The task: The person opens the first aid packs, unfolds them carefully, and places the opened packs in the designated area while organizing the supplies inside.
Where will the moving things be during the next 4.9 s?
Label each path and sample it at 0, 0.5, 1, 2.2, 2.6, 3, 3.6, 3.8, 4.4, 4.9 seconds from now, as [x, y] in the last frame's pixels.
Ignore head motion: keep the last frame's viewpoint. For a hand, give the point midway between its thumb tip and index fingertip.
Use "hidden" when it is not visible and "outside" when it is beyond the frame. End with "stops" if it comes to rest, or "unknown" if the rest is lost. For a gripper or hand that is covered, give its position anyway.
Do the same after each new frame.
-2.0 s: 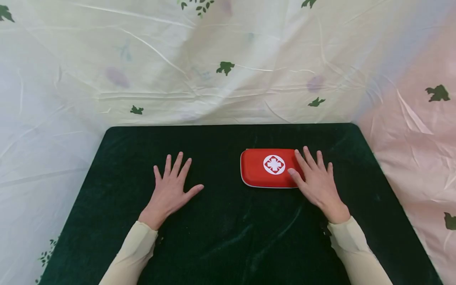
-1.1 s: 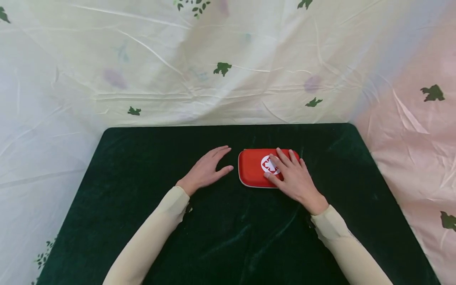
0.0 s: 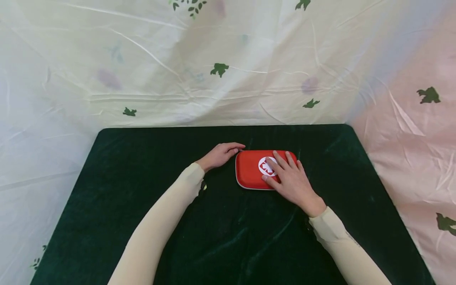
left hand: [242, 149] [240, 151] [236, 152] [232, 157] [231, 162] [231, 166] [232, 172] [232, 174] [233, 182] [235, 186]

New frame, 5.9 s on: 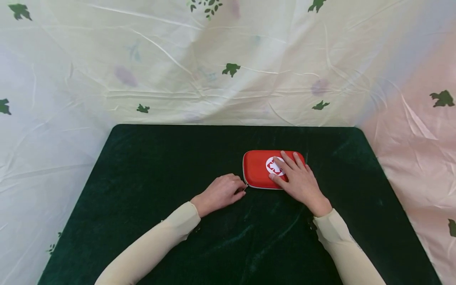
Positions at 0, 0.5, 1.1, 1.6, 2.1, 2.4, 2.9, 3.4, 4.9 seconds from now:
red first aid case: [274, 169] [274, 170] [274, 171] [267, 172] [261, 174] [260, 176] stops
left hand: [246, 191] [247, 190] [246, 189] [235, 172] [232, 159] [233, 156] stops

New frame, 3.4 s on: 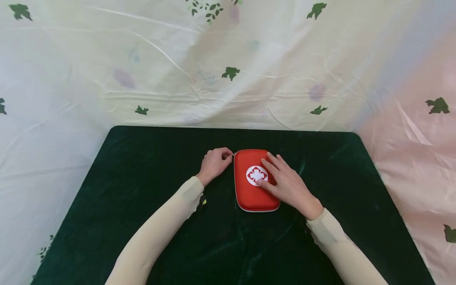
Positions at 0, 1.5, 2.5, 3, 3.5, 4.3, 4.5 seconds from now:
left hand: [233, 156] [232, 157] [231, 172] [232, 179] [233, 182] [234, 195] [233, 197]

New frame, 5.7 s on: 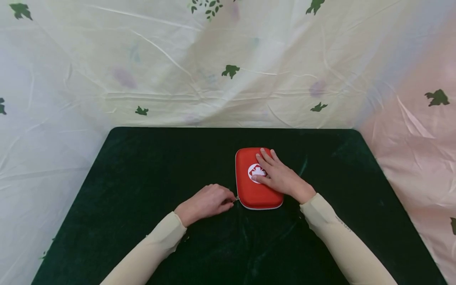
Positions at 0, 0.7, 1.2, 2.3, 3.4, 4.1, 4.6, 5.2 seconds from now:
left hand: [236, 205] [239, 213] [240, 216] [241, 210] [228, 193] [225, 170] [227, 165] [226, 165]

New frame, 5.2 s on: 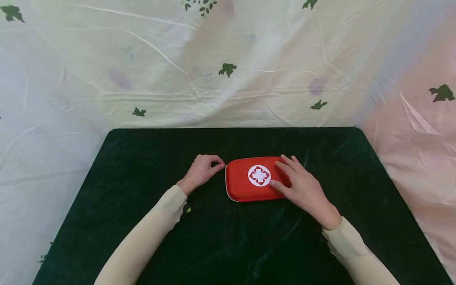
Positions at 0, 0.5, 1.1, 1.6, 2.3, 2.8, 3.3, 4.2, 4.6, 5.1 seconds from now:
left hand: [225, 166] [223, 168] [222, 169] [221, 171] [221, 177] [220, 181] [221, 188] [234, 209] [235, 207] [232, 170]
right hand: [274, 173] [257, 179] unknown

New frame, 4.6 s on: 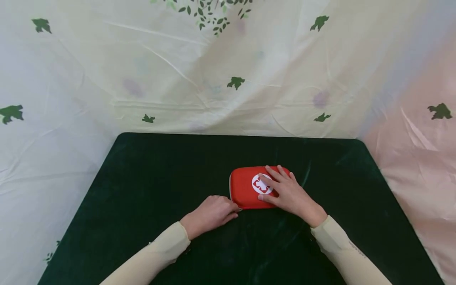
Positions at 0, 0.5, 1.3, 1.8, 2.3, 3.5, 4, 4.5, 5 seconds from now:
red first aid case: [261, 188] [262, 187] [256, 183] [240, 187] [244, 186] [243, 185] [247, 182] [251, 184] [259, 187]
left hand: [238, 216] [236, 178] [231, 180] [224, 199] [227, 203] [224, 176] [230, 169] [234, 170] [237, 185]
right hand: [260, 186] [270, 182] [278, 169] [255, 160] [251, 159] [245, 182] [244, 185] [262, 182] [290, 183]

